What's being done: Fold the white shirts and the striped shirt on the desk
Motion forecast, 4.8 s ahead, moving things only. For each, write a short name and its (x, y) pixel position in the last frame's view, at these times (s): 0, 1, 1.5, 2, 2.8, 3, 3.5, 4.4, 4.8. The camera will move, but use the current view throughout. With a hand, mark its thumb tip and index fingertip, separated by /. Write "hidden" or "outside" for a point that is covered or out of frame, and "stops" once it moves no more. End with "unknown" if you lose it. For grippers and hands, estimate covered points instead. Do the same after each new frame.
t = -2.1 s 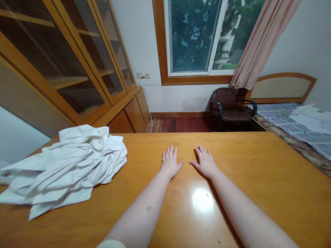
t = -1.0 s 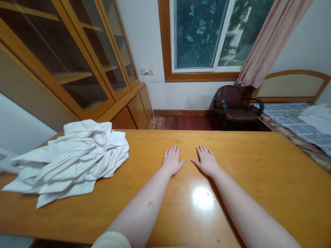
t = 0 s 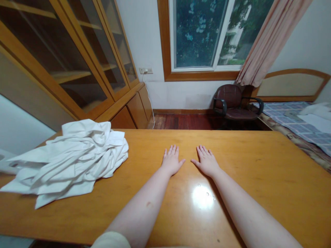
white collared shirt: (87, 143) (87, 143) (83, 147) (84, 144) (127, 146) (136, 147) (144, 151) (151, 150) (165, 158)
left hand: (185, 160)/(178, 147) (135, 145)/(133, 139) (89, 156)/(74, 155) (95, 161)/(90, 167) (167, 162)/(164, 167) (174, 167)/(171, 171) (172, 167)/(174, 166) (142, 155)/(144, 151) (164, 170)/(167, 169)
right hand: (192, 160)/(198, 147) (201, 151)/(199, 155) stops

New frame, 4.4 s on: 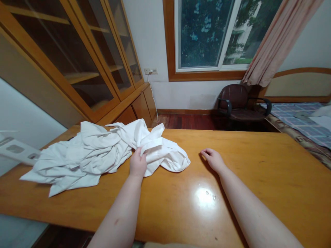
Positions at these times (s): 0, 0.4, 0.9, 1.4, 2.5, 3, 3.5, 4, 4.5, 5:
white collared shirt: (153, 147) (166, 156) (174, 163) (182, 163) (175, 160) (179, 160) (183, 165) (181, 162) (182, 172) (183, 167)
left hand: (145, 153)/(146, 148) (165, 168)/(168, 167) (177, 180)/(180, 176) (176, 187)/(180, 159) (154, 148)/(163, 148) (161, 153)/(170, 151) (174, 166)/(174, 158) (163, 154)/(162, 150) (153, 157)/(155, 154) (139, 151)/(146, 147)
right hand: (201, 152)/(200, 155) (201, 152)/(200, 152) (191, 171)/(188, 156) unknown

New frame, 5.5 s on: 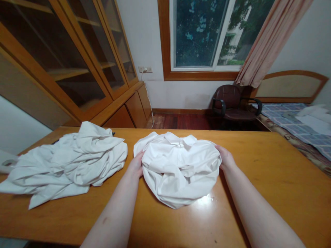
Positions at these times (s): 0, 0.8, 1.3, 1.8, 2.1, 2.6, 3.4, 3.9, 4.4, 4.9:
white collared shirt: (179, 165) (183, 163) (190, 160) (187, 158) (186, 157) (191, 157) (187, 157) (184, 159) (184, 158) (186, 156)
left hand: (150, 151)/(151, 146) (150, 151)/(151, 145) (149, 151)/(149, 146) (149, 151)/(150, 147) (149, 151)/(149, 147) (150, 151)/(150, 146) (161, 166)/(161, 153) (142, 151)/(145, 142) (138, 150)/(137, 147) (173, 185)/(179, 164)
right hand: (214, 146)/(210, 146) (224, 167)/(227, 177) (250, 165)/(257, 176) (221, 173)/(221, 161) (234, 164)/(233, 164) unknown

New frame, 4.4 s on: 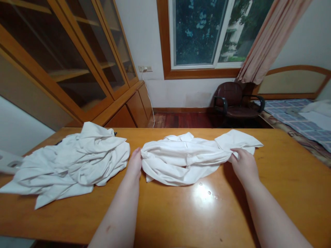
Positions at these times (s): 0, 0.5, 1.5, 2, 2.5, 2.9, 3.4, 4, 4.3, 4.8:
white collared shirt: (187, 157) (189, 154) (185, 151) (187, 151) (186, 151) (191, 153) (194, 158) (193, 157) stops
left hand: (141, 149)/(140, 146) (177, 184)/(182, 162) (123, 155)/(126, 148) (164, 175)/(168, 157) (159, 159)/(161, 159) (149, 151)/(151, 150) (156, 156)/(151, 163) (159, 174)/(155, 168) (156, 161)/(155, 153) (148, 155)/(147, 161)
right hand: (232, 154)/(230, 151) (212, 166)/(207, 161) (222, 158)/(218, 157) (212, 165)/(209, 163) (213, 162)/(209, 161) (243, 154)/(239, 151) (237, 153)/(234, 151) (224, 159)/(225, 156) (226, 163)/(224, 156) (229, 158)/(228, 157)

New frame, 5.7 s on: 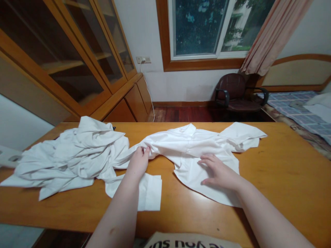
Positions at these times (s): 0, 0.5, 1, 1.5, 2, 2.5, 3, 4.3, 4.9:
white collared shirt: (191, 152) (192, 151) (183, 152) (183, 159) (186, 159) (187, 159) (190, 161) (189, 166) (188, 166)
left hand: (148, 147)/(148, 152) (159, 156)/(157, 156) (140, 143)/(144, 143) (125, 148)/(131, 153) (161, 157)/(164, 149) (168, 160)/(169, 163) (167, 161)/(169, 166) (169, 159)/(170, 148) (161, 154)/(156, 155)
right hand: (204, 184)/(199, 163) (198, 180)/(193, 172) (217, 153)/(214, 156) (214, 168)/(208, 171) (211, 160)/(210, 150) (213, 159)/(210, 155) (216, 155)/(213, 155) (206, 162)/(203, 152) (206, 162)/(206, 149)

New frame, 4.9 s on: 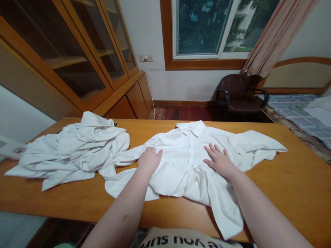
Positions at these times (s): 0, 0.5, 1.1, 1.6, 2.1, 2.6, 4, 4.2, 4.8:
left hand: (161, 150)/(156, 152) (152, 147)/(148, 138) (161, 149)/(158, 156) (162, 153)/(163, 146) (157, 141)/(156, 144) (151, 137)/(150, 132) (168, 159)/(167, 143) (174, 175)/(179, 158) (180, 199)/(185, 168)

